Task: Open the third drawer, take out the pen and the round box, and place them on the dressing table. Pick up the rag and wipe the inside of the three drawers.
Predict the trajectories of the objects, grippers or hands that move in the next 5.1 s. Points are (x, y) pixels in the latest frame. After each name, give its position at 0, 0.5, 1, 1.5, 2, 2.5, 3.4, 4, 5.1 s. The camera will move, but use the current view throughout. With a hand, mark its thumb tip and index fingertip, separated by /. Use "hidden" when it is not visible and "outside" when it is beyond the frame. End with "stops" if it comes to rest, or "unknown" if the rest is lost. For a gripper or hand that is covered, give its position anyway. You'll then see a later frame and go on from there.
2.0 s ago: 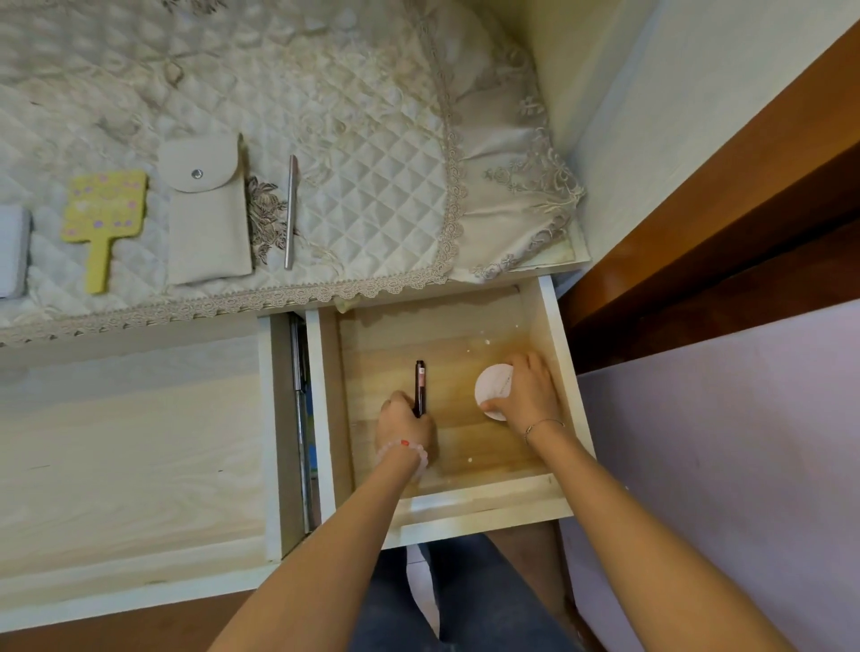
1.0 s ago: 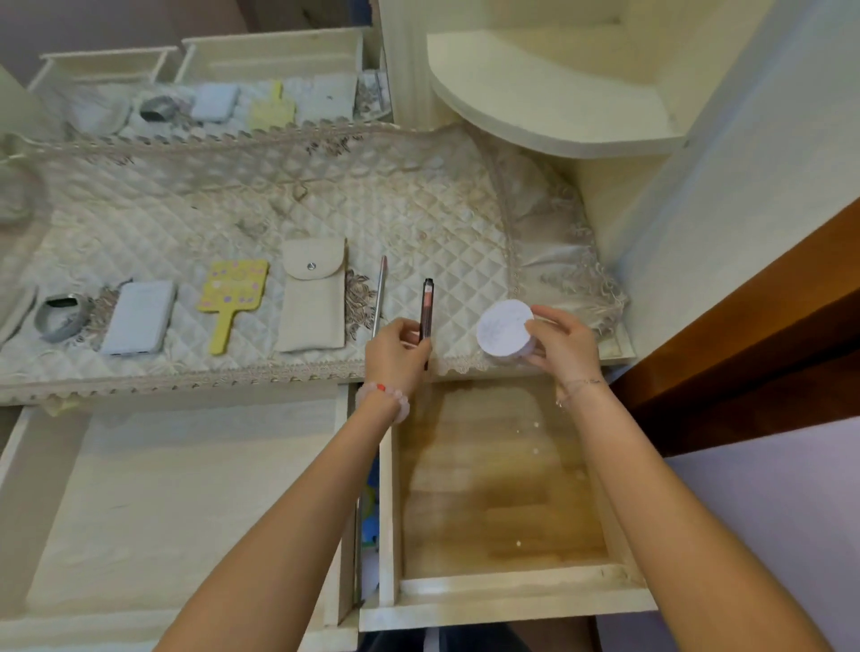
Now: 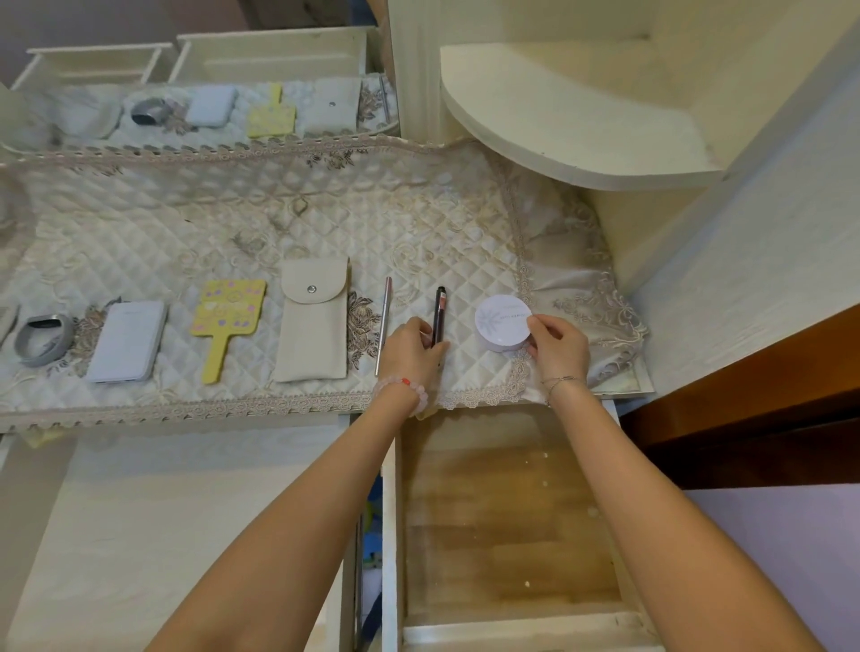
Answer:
left hand: (446, 341)/(432, 336) (405, 365)/(392, 338) (351, 432)/(340, 373) (212, 499)/(206, 419) outside unknown
right hand: (530, 321)/(530, 318) (531, 336)/(549, 295) (515, 431)/(547, 361) (401, 501)/(447, 394) outside/(198, 563) unknown

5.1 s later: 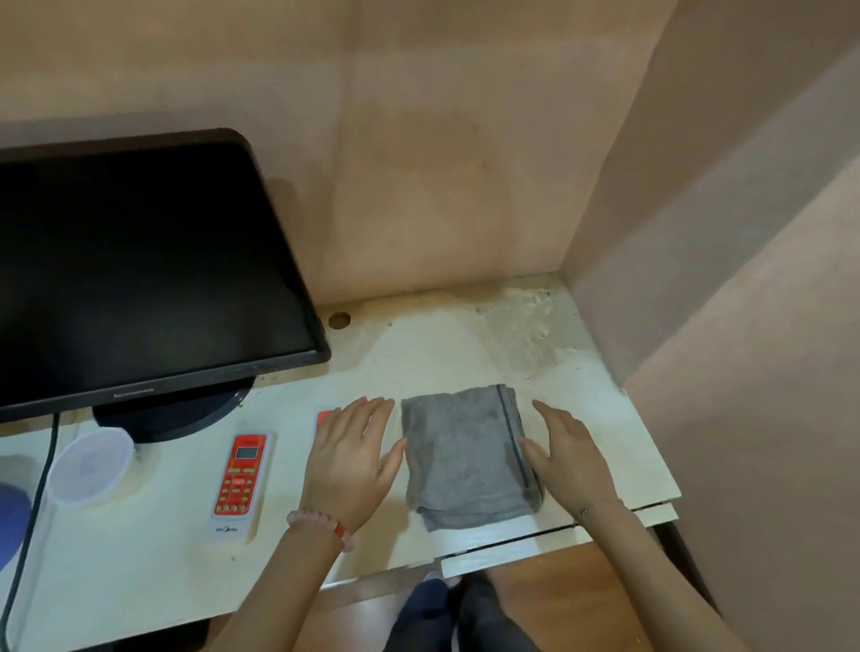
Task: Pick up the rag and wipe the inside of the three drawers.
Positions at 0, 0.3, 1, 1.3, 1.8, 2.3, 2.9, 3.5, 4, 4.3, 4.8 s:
gray rag: (469, 456) (468, 456) (479, 438) (543, 384) (725, 462) outside hidden hidden hidden hidden hidden
left hand: (398, 438)/(384, 416) (406, 447)/(392, 428) (403, 425)/(387, 401) (423, 378)/(407, 349) (545, 393)/(539, 354) outside/(845, 614) unknown
right hand: (522, 435)/(535, 399) (501, 444)/(518, 433) (501, 419)/(501, 416) (549, 365)/(550, 361) (754, 433)/(755, 421) outside unknown

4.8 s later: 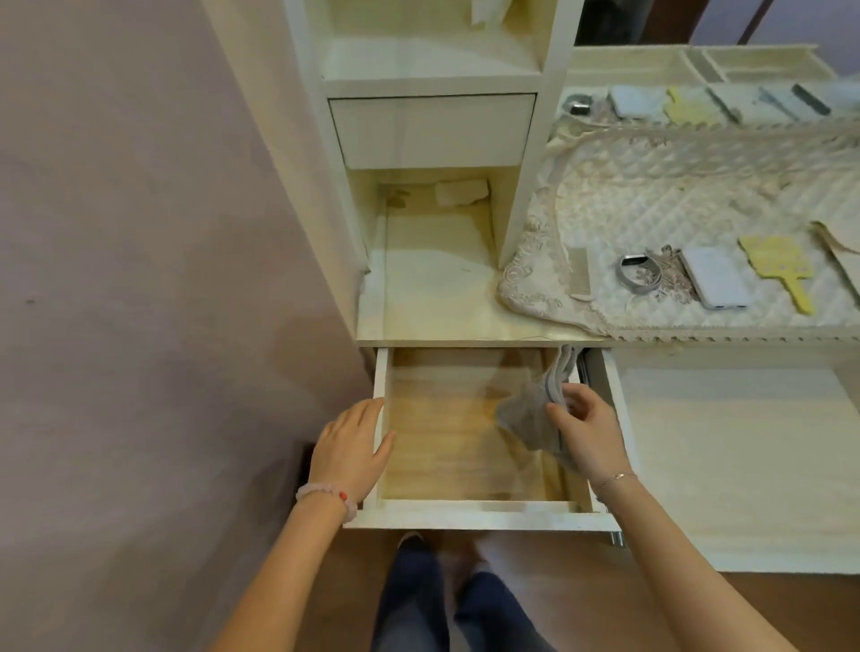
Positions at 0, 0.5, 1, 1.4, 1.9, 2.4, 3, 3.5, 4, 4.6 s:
gray rag: (540, 410) (506, 437) (493, 431) (495, 432) (498, 408) (497, 409) (508, 381) (524, 369) (471, 375) (410, 369)
left hand: (394, 424)/(382, 390) (384, 408)/(377, 378) (399, 405)/(382, 359) (396, 408)/(380, 366) (396, 399)/(380, 364) (394, 398)/(381, 358) (392, 398)/(383, 357) (393, 400)/(383, 357) (396, 405)/(381, 357) (399, 405)/(382, 359)
right hand: (547, 404)/(543, 389) (523, 431)/(531, 422) (484, 438)/(496, 399) (496, 431)/(497, 387) (481, 408)/(498, 377) (486, 411)/(495, 379) (500, 389)/(505, 358) (529, 381)/(537, 344) (469, 372)/(473, 343) (406, 379)/(399, 353)

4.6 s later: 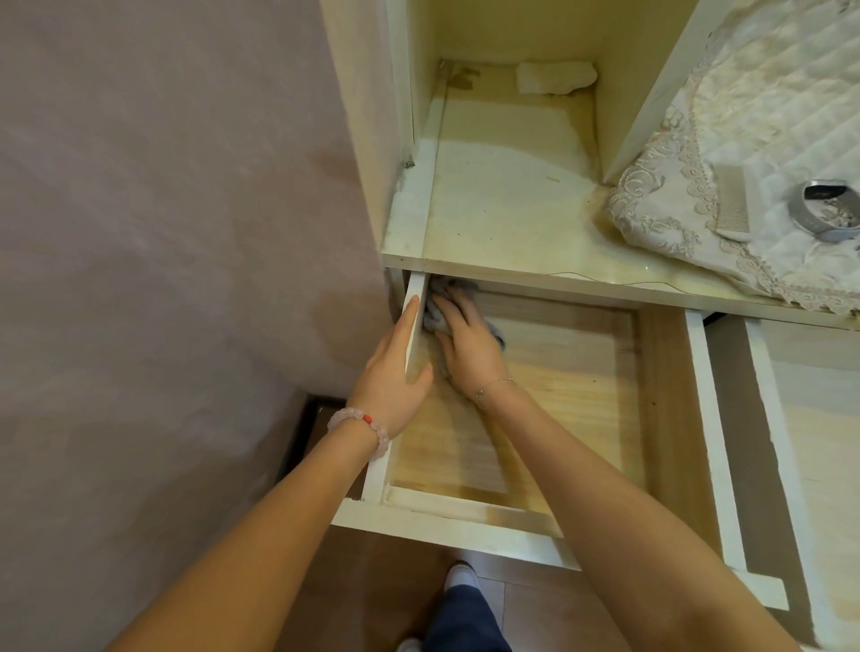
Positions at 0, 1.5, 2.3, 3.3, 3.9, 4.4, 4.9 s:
gray rag: (449, 315) (455, 394) (566, 423) (580, 464) (457, 471) (484, 473) (567, 476)
left hand: (430, 359)/(415, 288) (425, 375)/(408, 309) (404, 369)/(403, 325) (403, 375)/(400, 330) (399, 379)/(397, 336) stops
right hand: (442, 328)/(436, 292) (459, 398)/(440, 357) (574, 441)/(551, 397) (617, 474)/(574, 449) (482, 476)/(448, 456) (509, 473)/(476, 454) (579, 511)/(558, 460)

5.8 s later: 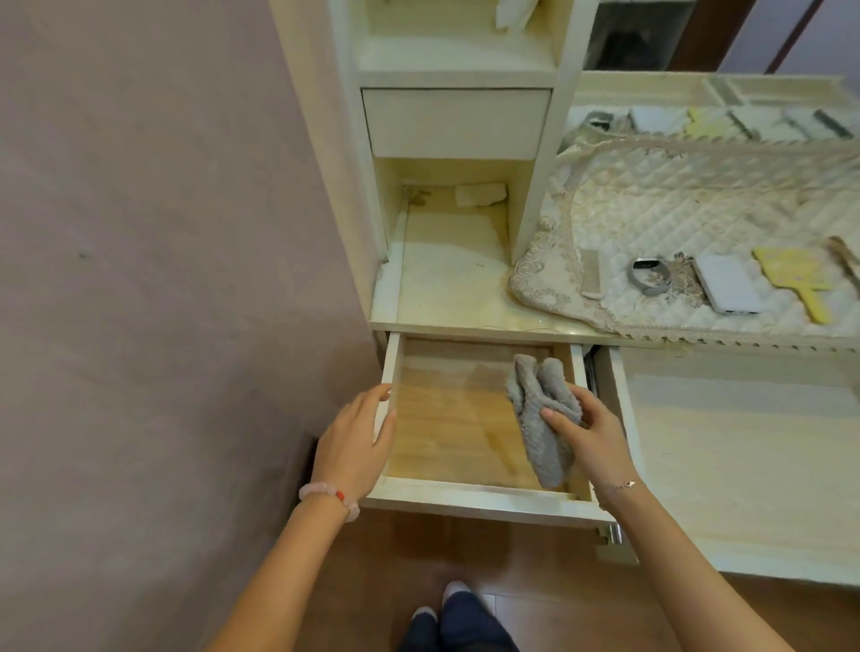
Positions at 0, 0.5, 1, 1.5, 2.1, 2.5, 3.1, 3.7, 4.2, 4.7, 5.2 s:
gray rag: (544, 414) (687, 477) (817, 456) (753, 417) (712, 416) (709, 405) (671, 404) (792, 401) (846, 409) (789, 411) (643, 407)
left hand: (393, 406)/(392, 379) (514, 452)/(508, 414) (664, 436)/(648, 401) (648, 398)/(622, 358) (634, 390)/(623, 357) (624, 394)/(615, 361) stops
right hand: (540, 409)/(548, 384) (693, 462)/(706, 439) (821, 445)/(827, 426) (759, 417)/(755, 394) (710, 428)/(700, 397) (700, 409)/(702, 379) (667, 407)/(649, 391) (801, 417)/(792, 390) (856, 420)/(855, 397) (784, 411)/(782, 386) (625, 408)/(616, 382)

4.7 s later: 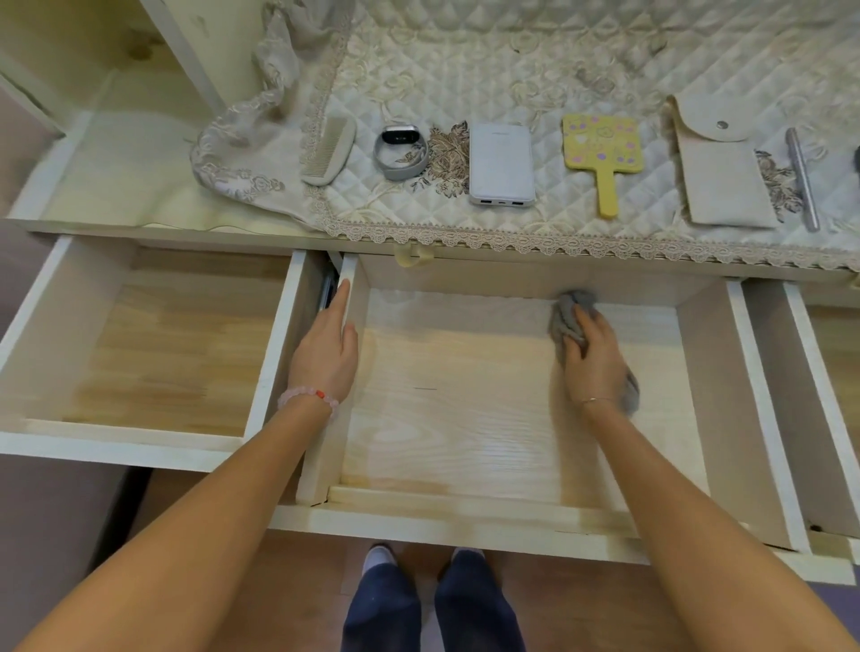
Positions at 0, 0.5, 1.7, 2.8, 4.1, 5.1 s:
gray rag: (580, 336) (404, 332) (650, 379) (537, 421) (373, 460) (630, 475)
left hand: (347, 319)/(344, 276) (345, 318)/(344, 275) (346, 323)/(341, 281) (350, 357)/(336, 311) stops
right hand: (572, 336)/(580, 305) (379, 333)/(376, 301) (657, 391)/(656, 357) (551, 431)/(530, 403) (365, 471)/(355, 444) (651, 492)/(637, 475)

